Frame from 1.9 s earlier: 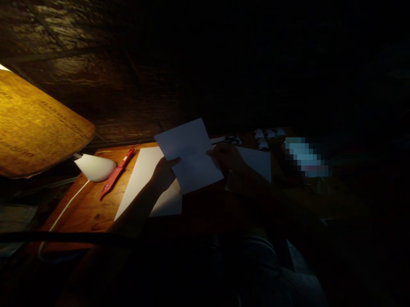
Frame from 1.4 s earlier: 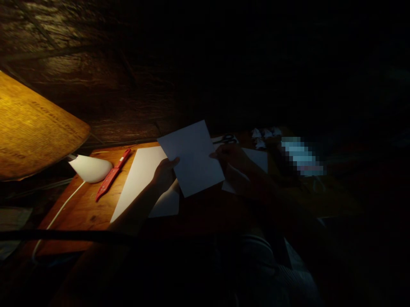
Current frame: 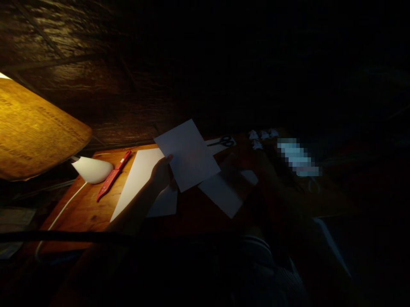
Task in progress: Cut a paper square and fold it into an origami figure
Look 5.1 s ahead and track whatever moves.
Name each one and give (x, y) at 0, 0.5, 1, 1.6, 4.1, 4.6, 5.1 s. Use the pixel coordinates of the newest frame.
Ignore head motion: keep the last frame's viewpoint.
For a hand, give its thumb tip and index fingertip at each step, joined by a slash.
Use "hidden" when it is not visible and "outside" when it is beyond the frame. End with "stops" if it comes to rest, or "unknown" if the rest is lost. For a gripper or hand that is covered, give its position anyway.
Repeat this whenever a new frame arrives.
white paper sheet: (187, 155) (188, 155) (189, 157) (208, 158) (208, 168) stops
white paper sheet: (229, 187) (228, 189) (215, 186) (211, 195) stops
left hand: (174, 155)/(177, 156) (171, 154)/(177, 155) (171, 154)/(178, 157) (192, 150)/(197, 150) (192, 153)/(199, 154) stops
right hand: (229, 162)/(234, 151) (226, 172)/(219, 166) (219, 167)/(219, 167) (215, 147)/(217, 152) unknown

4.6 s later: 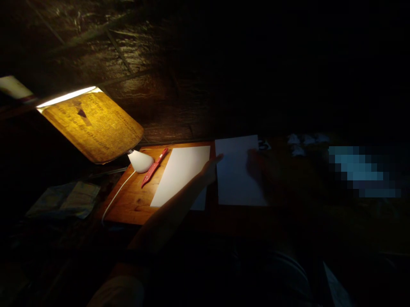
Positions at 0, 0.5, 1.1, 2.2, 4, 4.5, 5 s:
white paper sheet: (240, 170) (238, 170) (237, 170) (233, 172) stops
left hand: (224, 155)/(229, 157) (223, 155)/(229, 156) (221, 154)/(228, 154) (228, 161)/(229, 155) (217, 149)/(220, 153) (216, 148)/(222, 151) (215, 148)/(222, 147)
right hand: (249, 151)/(246, 159) (250, 154)/(249, 153) (251, 153)/(251, 150) (236, 163)/(238, 156) (242, 163)/(240, 161) (242, 160)/(240, 157) (243, 157)/(242, 158)

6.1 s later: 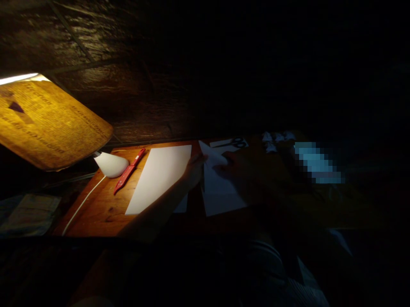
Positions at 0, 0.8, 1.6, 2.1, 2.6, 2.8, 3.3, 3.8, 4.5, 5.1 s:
white paper sheet: (219, 181) (226, 166) (218, 167) (223, 177) (227, 178) (231, 184) (231, 187) (228, 188) stops
left hand: (209, 156)/(208, 156) (217, 178)/(217, 167) (212, 161)/(210, 165) (214, 168)/(211, 173) unknown
right hand: (215, 168)/(218, 163) (225, 157)/(227, 154) (218, 162)/(218, 162) (217, 162)/(219, 163) (222, 161)/(222, 159) (222, 159)/(223, 159) (227, 152)/(234, 157) (230, 150)/(236, 157) (235, 147)/(237, 154) (238, 147)/(239, 153)

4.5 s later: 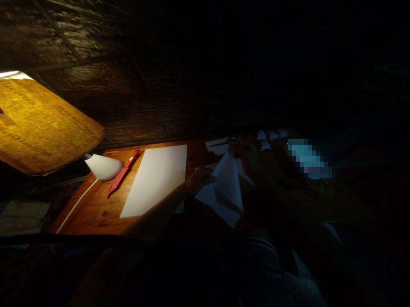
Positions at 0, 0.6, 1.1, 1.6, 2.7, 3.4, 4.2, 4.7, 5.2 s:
white paper sheet: (224, 188) (224, 188) (224, 188) (221, 187) (212, 163) (207, 161) (211, 159) (213, 161) (216, 172)
left hand: (220, 182)/(211, 186) (220, 182)/(214, 186) (219, 181)/(214, 186) (218, 180)/(211, 185) (205, 158)/(200, 168) (198, 154)/(193, 163) (202, 155)/(195, 164) (198, 158)/(188, 153) (207, 171)/(213, 164)
right hand: (230, 146)/(232, 153) (233, 146)/(234, 152) (233, 146)/(234, 151) (233, 145)/(235, 151) (218, 156)/(227, 162) (222, 158)/(227, 162) (228, 154)/(231, 155) (230, 157)/(231, 158) (230, 165)/(229, 165)

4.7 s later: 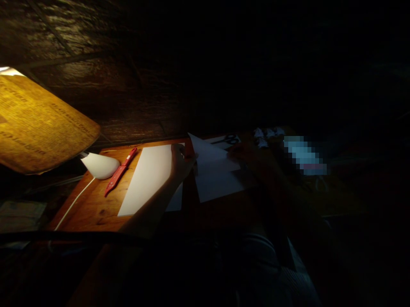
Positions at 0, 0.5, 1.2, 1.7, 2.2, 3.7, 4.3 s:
white paper sheet: (211, 159) (214, 170) stops
left hand: (196, 156)/(185, 151) (205, 169)/(211, 161) (204, 166)/(211, 165) (203, 166)/(211, 167) (205, 167)/(211, 167) (206, 168)/(212, 170) (204, 167)/(213, 171)
right hand: (228, 155)/(228, 156) (228, 163)/(226, 162) (226, 166)/(227, 161) (225, 168)/(225, 161) unknown

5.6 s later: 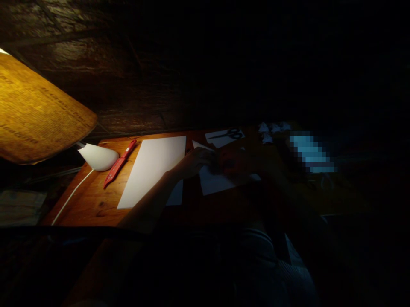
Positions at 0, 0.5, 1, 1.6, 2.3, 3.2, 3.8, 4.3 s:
left hand: (203, 162)/(212, 167) (201, 162)/(211, 167) (200, 163)/(214, 157) (209, 163)/(207, 156) (206, 162)/(207, 157) (208, 163)/(208, 155) (208, 163)/(215, 165) (207, 162)/(216, 165)
right hand: (223, 171)/(221, 170) (224, 172)/(221, 173) (220, 154)/(217, 155) (216, 153)/(213, 151) (220, 161)/(217, 151) (224, 153)/(217, 150) (219, 160)/(216, 149) (219, 161)/(216, 148)

